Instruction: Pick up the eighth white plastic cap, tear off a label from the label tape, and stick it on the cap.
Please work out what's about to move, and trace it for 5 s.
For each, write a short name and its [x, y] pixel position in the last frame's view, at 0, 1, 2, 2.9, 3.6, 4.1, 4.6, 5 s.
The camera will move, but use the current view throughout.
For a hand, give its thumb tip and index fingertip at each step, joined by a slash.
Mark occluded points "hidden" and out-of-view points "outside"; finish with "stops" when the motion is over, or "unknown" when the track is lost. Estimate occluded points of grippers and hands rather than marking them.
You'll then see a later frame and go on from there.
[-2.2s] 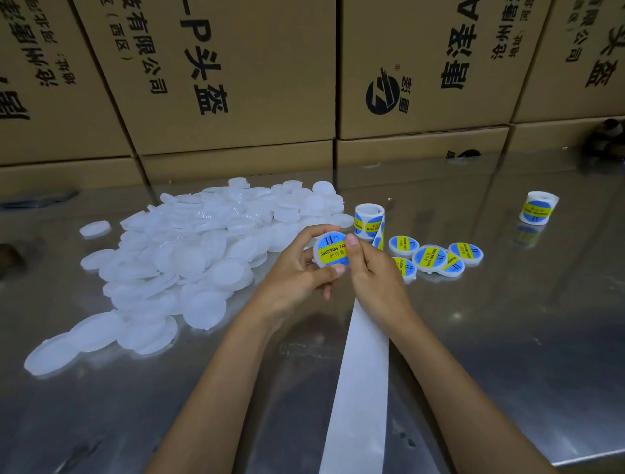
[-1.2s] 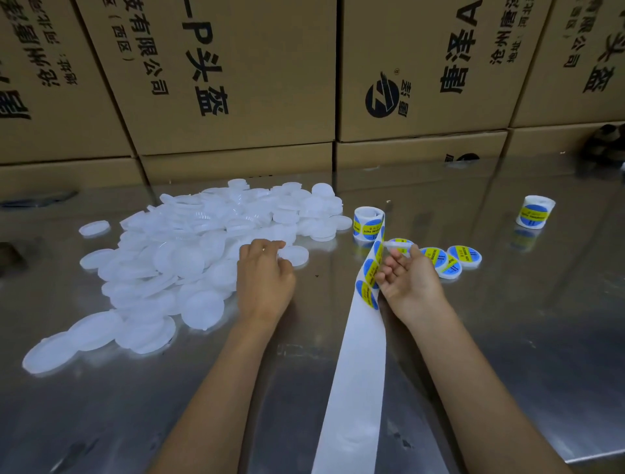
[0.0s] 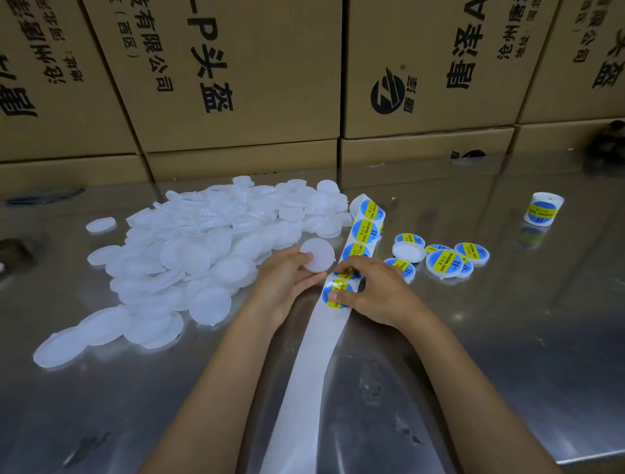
white plastic cap: [316, 254] [330, 256] [341, 246] [349, 247] [343, 236] [351, 236] [348, 248] [342, 243]
round blue and yellow label: [338, 294] [346, 276] [361, 244] [354, 248] [343, 236] [351, 236] [348, 248] [342, 243]
left hand: [310, 256]/[312, 249] [318, 256]/[322, 251] [335, 245]/[343, 228] [334, 245]/[353, 232] [328, 240]/[345, 229] [334, 245]/[352, 237] [347, 255]/[340, 229] [334, 242]/[332, 232]
right hand: [329, 292]/[336, 270] [339, 271]/[350, 264] [357, 245]/[368, 234] [344, 248]/[360, 236] [334, 243]/[355, 244] [345, 240]/[360, 256] [366, 237]/[368, 262] [335, 243]/[360, 267]

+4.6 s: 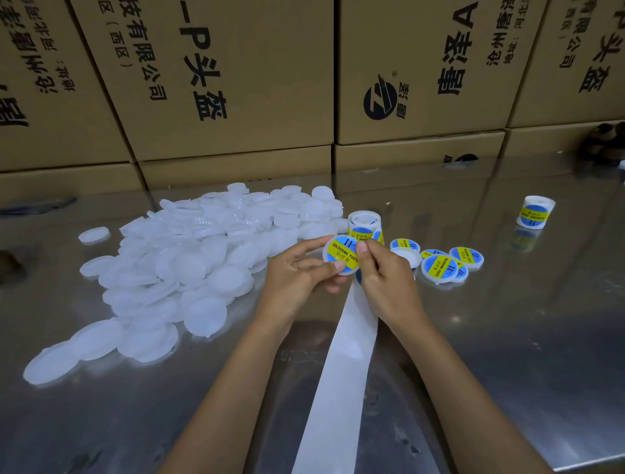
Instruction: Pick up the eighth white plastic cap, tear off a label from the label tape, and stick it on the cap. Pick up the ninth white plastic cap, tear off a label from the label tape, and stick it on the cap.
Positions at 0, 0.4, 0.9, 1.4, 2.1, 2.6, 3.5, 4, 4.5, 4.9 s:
white plastic cap: [343, 255] [335, 252] [330, 261] [323, 260] [325, 264] [344, 258] [409, 250] [410, 266] stops
white plastic cap: hidden hidden hidden hidden hidden hidden hidden hidden [266, 257] [299, 265]
round blue and yellow label: [343, 255] [335, 252] [331, 261] [324, 260] [325, 263] [344, 258] [409, 250] [409, 266] stops
round blue and yellow label: hidden hidden hidden hidden hidden hidden [365, 283] [365, 283] [358, 283] [337, 299]
left hand: [343, 262]/[335, 237] [329, 250]/[327, 240] [344, 260]/[340, 238] [324, 238]/[336, 241] [331, 244]/[341, 247] [341, 270]/[337, 232] [304, 273]/[323, 261] [238, 278]/[219, 256] [253, 247]/[272, 241] [298, 256]/[308, 251]
right hand: [361, 244]/[364, 269] [330, 251]/[355, 274] [350, 242]/[345, 275] [347, 240]/[344, 271] [343, 239]/[343, 276] [352, 243]/[349, 275] [404, 248]/[383, 252] [389, 258]/[374, 259] [357, 278]/[359, 261] [333, 297]/[339, 271]

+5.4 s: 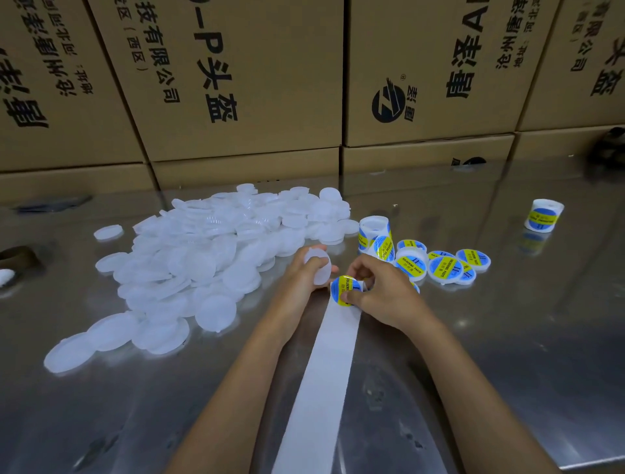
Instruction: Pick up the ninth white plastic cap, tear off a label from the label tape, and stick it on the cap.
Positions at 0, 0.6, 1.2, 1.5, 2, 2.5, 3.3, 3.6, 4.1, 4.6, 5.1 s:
white plastic cap: [317, 266] [317, 266] [338, 258] [342, 258] [341, 257] [342, 252] [337, 252] [344, 254] [337, 251] [343, 253] [335, 260]
round blue and yellow label: [346, 290] [360, 256] [348, 259] [347, 259] [342, 257] [342, 252] [337, 252] [344, 254] [337, 251] [343, 253] [335, 260]
left hand: [324, 257]/[329, 249] [307, 252]/[324, 250] [329, 249]/[344, 238] [330, 250]/[347, 238] [328, 248]/[344, 234] [325, 245]/[342, 229] [333, 249]/[316, 252] [335, 251]/[330, 240] [330, 249]/[325, 242] [345, 255]/[338, 237] [328, 241]/[336, 238]
right hand: [340, 293]/[348, 280] [354, 258]/[363, 250] [339, 262]/[349, 251] [339, 262]/[348, 254] [334, 259]/[350, 239] [332, 248]/[341, 266] [341, 246]/[352, 272] [361, 240]/[351, 269] [333, 247]/[345, 273] [361, 240]/[366, 277] [334, 249]/[360, 281]

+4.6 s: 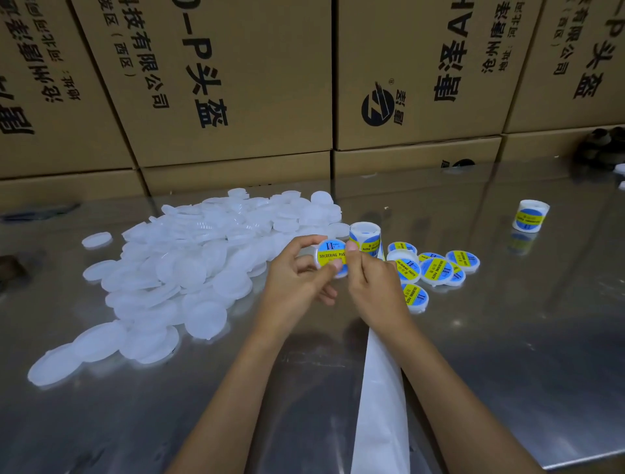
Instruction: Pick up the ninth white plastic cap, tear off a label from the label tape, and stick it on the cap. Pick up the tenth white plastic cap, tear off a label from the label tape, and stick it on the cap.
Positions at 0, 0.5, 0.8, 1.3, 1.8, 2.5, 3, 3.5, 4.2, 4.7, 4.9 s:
white plastic cap: [333, 257] [325, 264] [333, 257] [399, 222] [401, 253] [403, 265] stops
white plastic cap: hidden hidden hidden hidden hidden hidden [233, 267] [296, 262] [319, 272] stops
round blue and yellow label: [333, 257] [325, 264] [333, 257] [399, 222] [401, 253] [403, 265] stops
round blue and yellow label: hidden hidden hidden [382, 294] [382, 294] [356, 289] [342, 292] [332, 300] [337, 306] [337, 296] [344, 280]
left hand: [334, 259]/[328, 241] [317, 246]/[325, 243] [339, 269]/[336, 236] [317, 264]/[319, 244] [310, 277]/[326, 266] [254, 277]/[235, 264] [240, 273]/[228, 241] [301, 257]/[297, 253] [318, 263]/[321, 266] [309, 268]/[319, 272] [310, 268]/[320, 267]
right hand: [350, 244]/[356, 280] [323, 254]/[350, 285] [341, 243]/[349, 276] [398, 228]/[380, 248] [403, 249]/[386, 248] [366, 279]/[356, 255] [338, 293]/[337, 270] [324, 306]/[338, 282] [336, 303]/[340, 293] [338, 293]/[340, 288] [345, 278]/[349, 272]

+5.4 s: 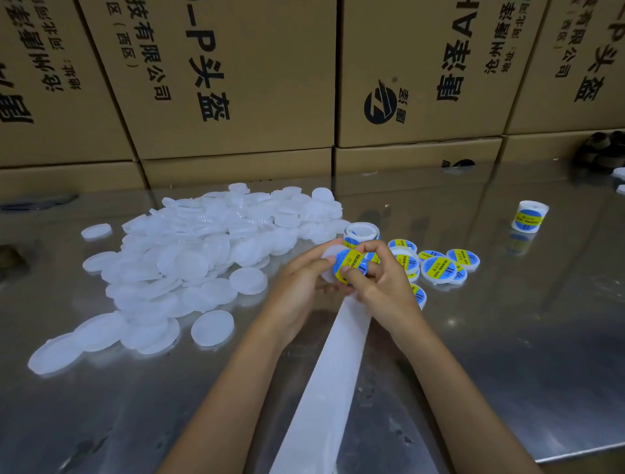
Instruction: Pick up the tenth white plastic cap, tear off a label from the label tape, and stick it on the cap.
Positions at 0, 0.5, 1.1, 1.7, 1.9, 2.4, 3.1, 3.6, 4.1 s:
white plastic cap: [336, 263] [344, 264] [349, 264] [349, 250] [351, 252] [345, 255] [347, 272] [345, 274] [345, 267]
round blue and yellow label: [350, 267] [351, 265] [351, 264] [349, 250] [351, 252] [344, 255] [347, 272] [345, 274] [344, 267]
left hand: [328, 260]/[348, 246] [328, 261]/[354, 247] [335, 262]/[352, 245] [339, 254]/[347, 235] [353, 271]/[342, 240] [336, 257]/[336, 237] [359, 280]/[353, 252] [348, 255]/[353, 245] [341, 263]/[347, 245]
right hand: [343, 268]/[353, 255] [342, 262]/[354, 253] [342, 262]/[354, 254] [348, 251]/[352, 277] [363, 250]/[364, 281] [338, 256]/[351, 281] [362, 246]/[364, 286] [354, 247]/[345, 285] [360, 250]/[356, 283]

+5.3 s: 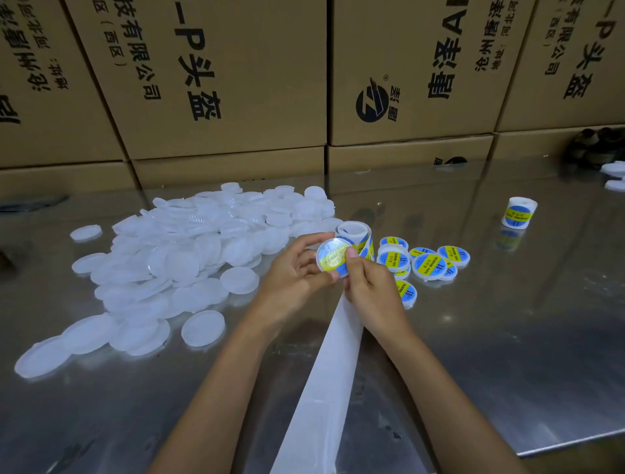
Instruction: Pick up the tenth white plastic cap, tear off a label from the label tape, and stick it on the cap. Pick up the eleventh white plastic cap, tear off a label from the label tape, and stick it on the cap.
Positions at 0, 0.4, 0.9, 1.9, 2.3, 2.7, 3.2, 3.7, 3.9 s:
white plastic cap: [336, 257] [321, 259] [395, 256] [412, 270] stops
white plastic cap: hidden hidden hidden [269, 252] [309, 253] [314, 263] [312, 267] stops
round blue and yellow label: [336, 257] [321, 259] [352, 263] [412, 270] stops
round blue and yellow label: hidden hidden [361, 282] [350, 285] [324, 297] [327, 307] [327, 302] [336, 278] [345, 266]
left hand: [337, 274]/[334, 239] [306, 242]/[317, 237] [285, 272]/[296, 257] [268, 248]/[264, 249] [310, 251]/[309, 260] [314, 258]/[315, 264] [312, 262]/[314, 264] [309, 265]/[312, 266] [307, 267]/[314, 259]
right hand: [348, 248]/[346, 287] [330, 256]/[335, 288] [399, 254]/[382, 252] [345, 284]/[352, 259] [324, 294]/[333, 276] [330, 296]/[333, 277] [331, 291]/[331, 284] [341, 272]/[342, 269] [343, 266]/[351, 257]

